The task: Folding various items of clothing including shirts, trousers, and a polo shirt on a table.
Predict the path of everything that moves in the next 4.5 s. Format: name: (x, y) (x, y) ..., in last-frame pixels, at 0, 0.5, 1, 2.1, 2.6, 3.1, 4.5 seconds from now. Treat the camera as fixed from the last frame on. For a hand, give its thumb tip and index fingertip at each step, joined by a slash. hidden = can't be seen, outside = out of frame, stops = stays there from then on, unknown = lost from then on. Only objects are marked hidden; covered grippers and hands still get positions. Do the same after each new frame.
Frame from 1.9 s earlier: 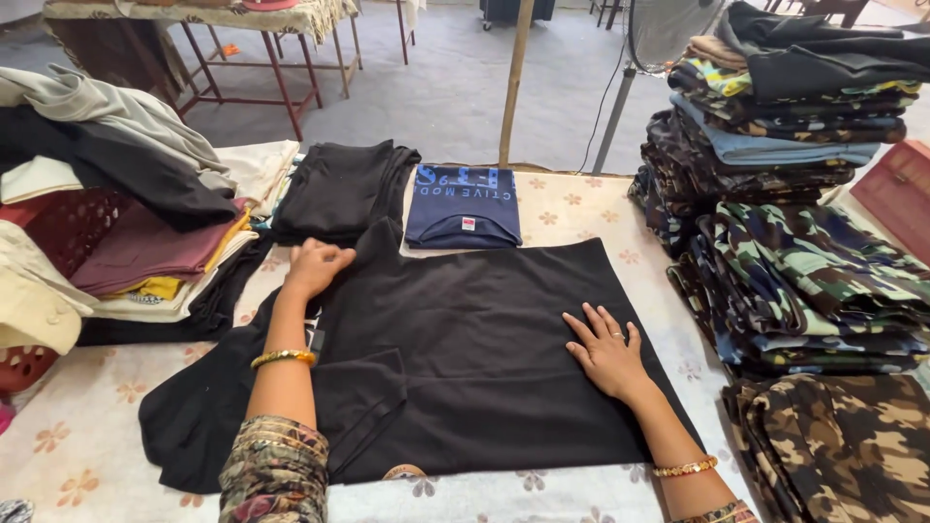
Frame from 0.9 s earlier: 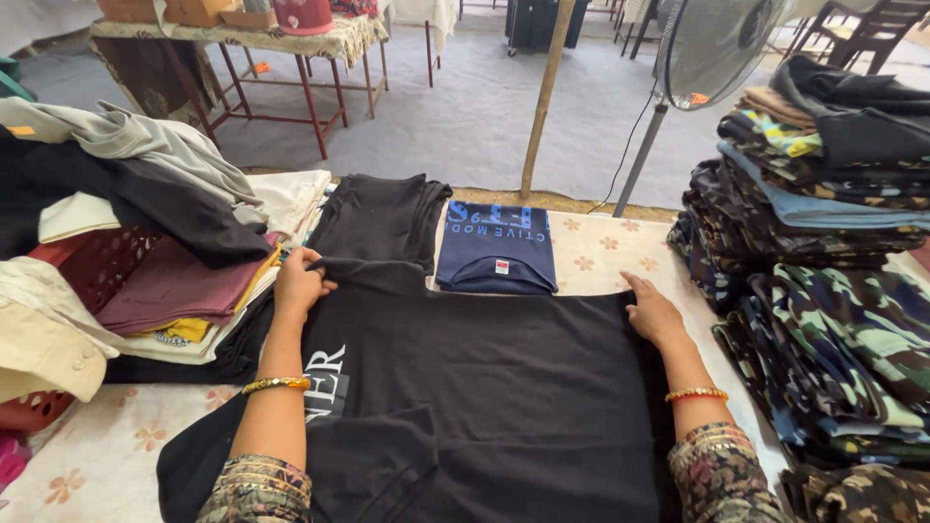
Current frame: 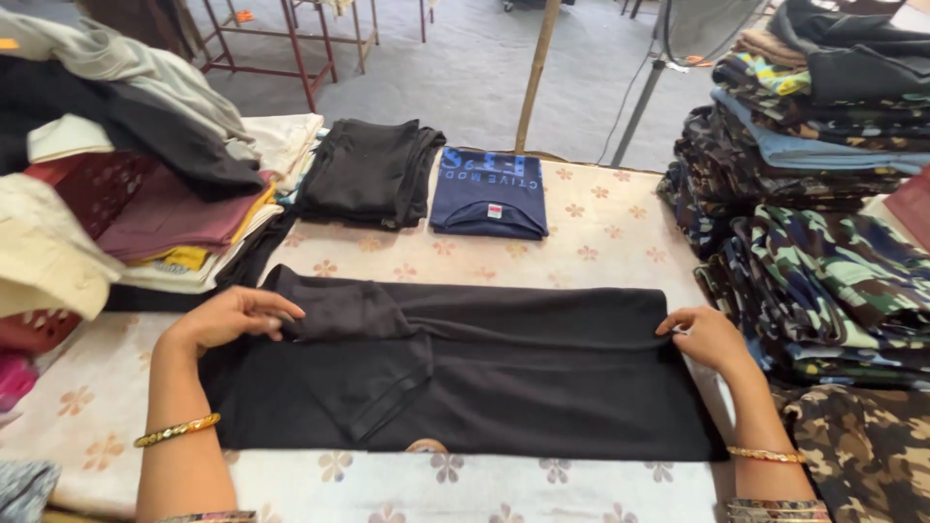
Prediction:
black polo shirt: (465, 370) (461, 370) (469, 357) (473, 349) stops
left hand: (274, 315)/(294, 305) (315, 292)/(314, 259) (342, 251)/(339, 229) (395, 341)/(396, 309) (359, 378)/(365, 332) (344, 369)/(346, 329) (401, 301)/(386, 274)
right hand: (681, 336)/(661, 329) (650, 315)/(664, 277) (677, 307)/(699, 278) (610, 322)/(607, 299) (462, 355)/(436, 325) (417, 338)/(413, 327) (667, 320)/(684, 290)

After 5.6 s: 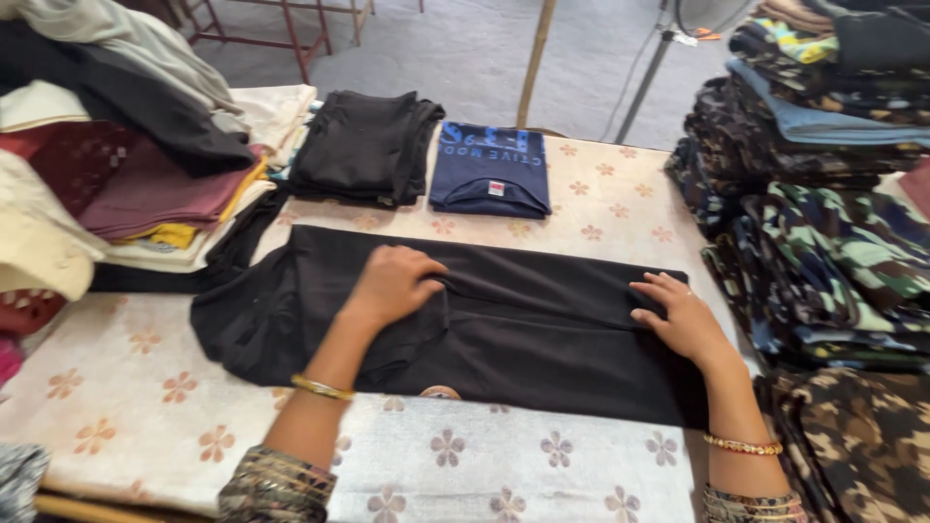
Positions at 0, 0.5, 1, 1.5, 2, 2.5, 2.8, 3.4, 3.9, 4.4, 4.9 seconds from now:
black polo shirt: (465, 323) (470, 329) (468, 322) (477, 323) (433, 313) (431, 310) (431, 310) (446, 313) (510, 320) (525, 325) (527, 322)
left hand: (440, 288)/(441, 273) (454, 295)/(454, 271) (453, 303)/(452, 265) (476, 290)/(476, 256) (491, 280)/(504, 275) (496, 287)/(514, 296) (495, 288)/(513, 298) (380, 220)/(404, 224) (454, 306)/(453, 268) (373, 268)/(369, 240) (319, 302)/(301, 269)
right hand: (638, 315)/(636, 288) (656, 314)/(664, 279) (671, 327)/(701, 316) (664, 329)/(680, 312) (539, 308)/(561, 270) (581, 326)/(571, 320) (585, 307)/(585, 291) (592, 315)/(588, 276) (664, 318)/(676, 286) (670, 326)/(681, 291) (669, 339)/(674, 297)

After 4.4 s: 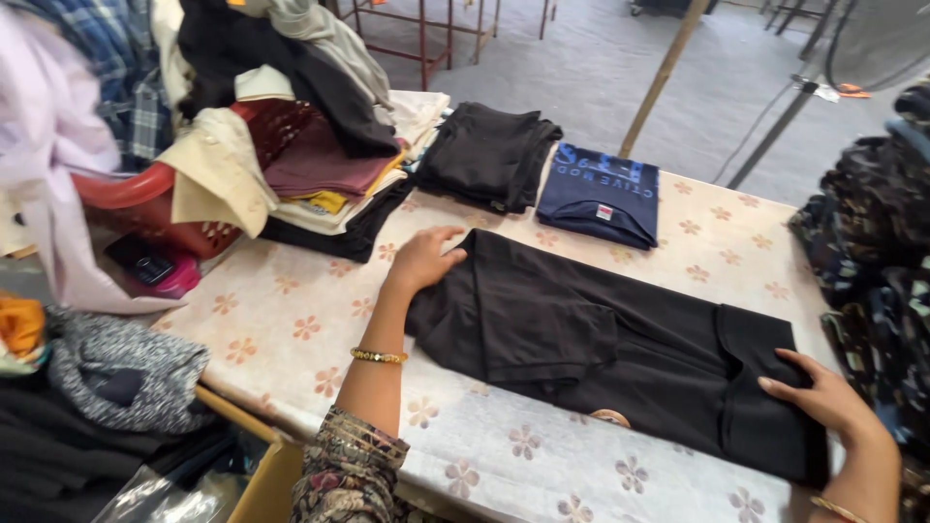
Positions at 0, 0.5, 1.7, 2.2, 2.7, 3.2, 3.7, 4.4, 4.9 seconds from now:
black polo shirt: (603, 346) (604, 344) (622, 349) (625, 346) (627, 347) (625, 344) (622, 349) (622, 350) (615, 347)
left hand: (467, 260)/(467, 233) (411, 281)/(400, 248) (433, 274)/(441, 246) (445, 255)/(454, 247) (450, 241)/(458, 230) (451, 236)/(455, 221) (431, 247)/(444, 226) (434, 322)/(421, 319) (447, 264)/(440, 221)
right hand: (760, 384)/(780, 351) (757, 398)/(770, 355) (462, 274)/(455, 274) (492, 276)/(486, 267) (506, 254)/(493, 257) (501, 256)/(494, 252) (493, 266)/(505, 239) (468, 276)/(465, 266) (463, 283)/(461, 275)

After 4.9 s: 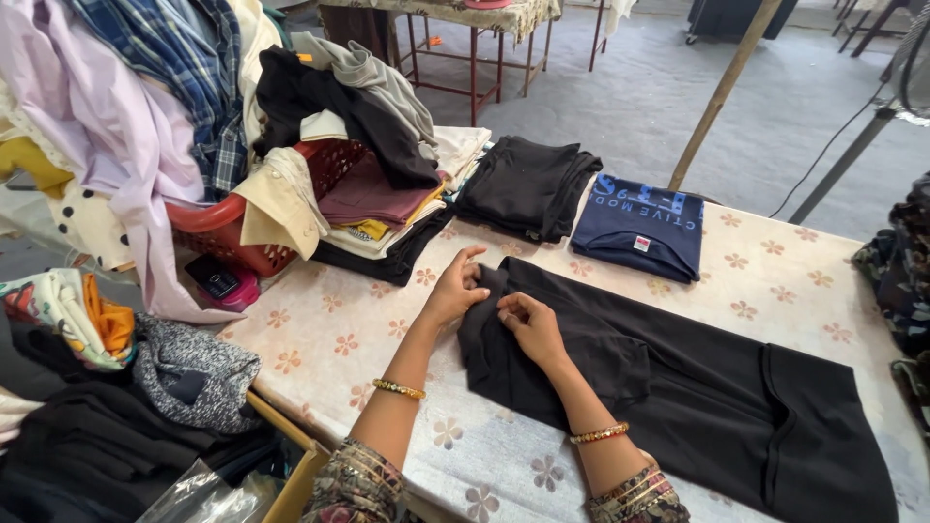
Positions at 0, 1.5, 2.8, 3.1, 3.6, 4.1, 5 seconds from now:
black polo shirt: (661, 389) (664, 385) (614, 368) (621, 370) (607, 366) (601, 370) (644, 362)
left hand: (487, 296)/(482, 254) (494, 308)/(485, 250) (449, 310)/(452, 277) (580, 337)/(591, 318) (782, 359)/(768, 326) (782, 354)/(799, 330) (733, 393)/(750, 391)
right hand: (502, 315)/(501, 307) (501, 284)/(472, 244) (791, 374)/(801, 349) (836, 432)/(842, 411) (765, 476)/(792, 442) (784, 492)/(783, 454) (810, 417)/(816, 365)

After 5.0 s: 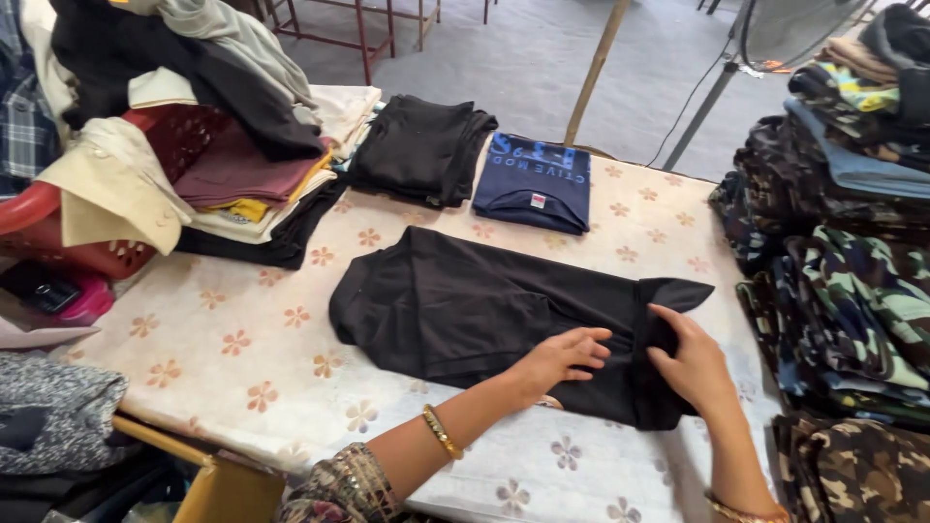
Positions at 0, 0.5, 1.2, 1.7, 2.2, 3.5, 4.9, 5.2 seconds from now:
black polo shirt: (523, 323) (463, 329) (453, 331) (427, 328) (420, 323) (525, 343) stops
left hand: (591, 340)/(607, 335) (518, 381)/(495, 310) (404, 359)/(417, 331) (324, 356)/(318, 338) (338, 350)/(305, 307) (450, 251)/(454, 242) (461, 356)/(498, 346) (460, 413)/(486, 400)
right hand: (652, 350)/(654, 304) (524, 291)/(496, 269) (447, 242)/(441, 228) (375, 249)/(373, 238) (399, 240)/(390, 211) (612, 290)/(612, 280) (580, 393)/(552, 371) (568, 381)/(558, 353)

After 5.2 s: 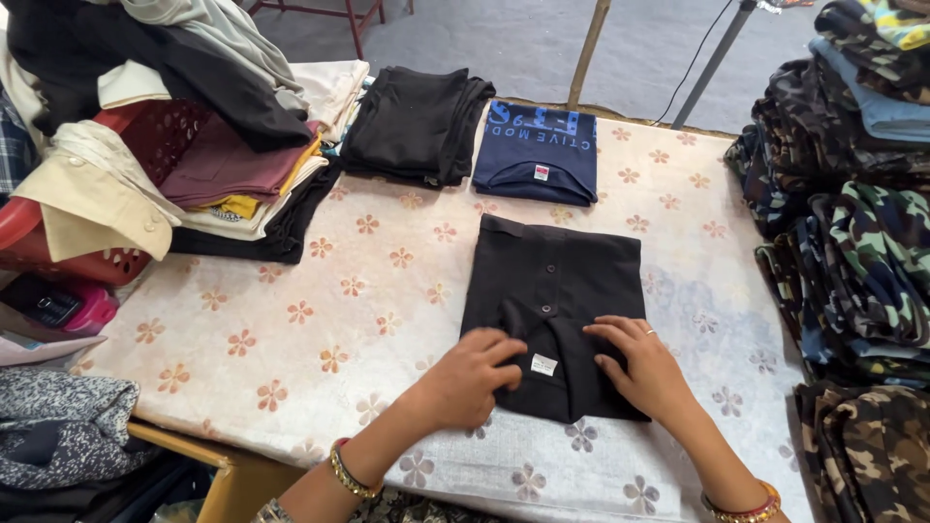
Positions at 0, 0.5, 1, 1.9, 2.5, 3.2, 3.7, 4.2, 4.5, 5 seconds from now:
left hand: (486, 396)/(513, 383) (478, 377)/(507, 347) (483, 368)/(502, 355) (629, 343)/(631, 337) (642, 359)/(641, 350) (644, 378)/(641, 371) (649, 398)/(645, 393) (516, 229)/(523, 232) (493, 220)/(487, 211) (495, 226)/(484, 194)
right hand: (600, 360)/(588, 331) (639, 391)/(616, 364) (646, 366)/(643, 358) (668, 327)/(677, 299) (608, 371)/(610, 348) (663, 384)/(675, 325) (641, 252)/(658, 229) (637, 279)/(647, 249) (555, 337)/(557, 289) (551, 338)/(552, 295)

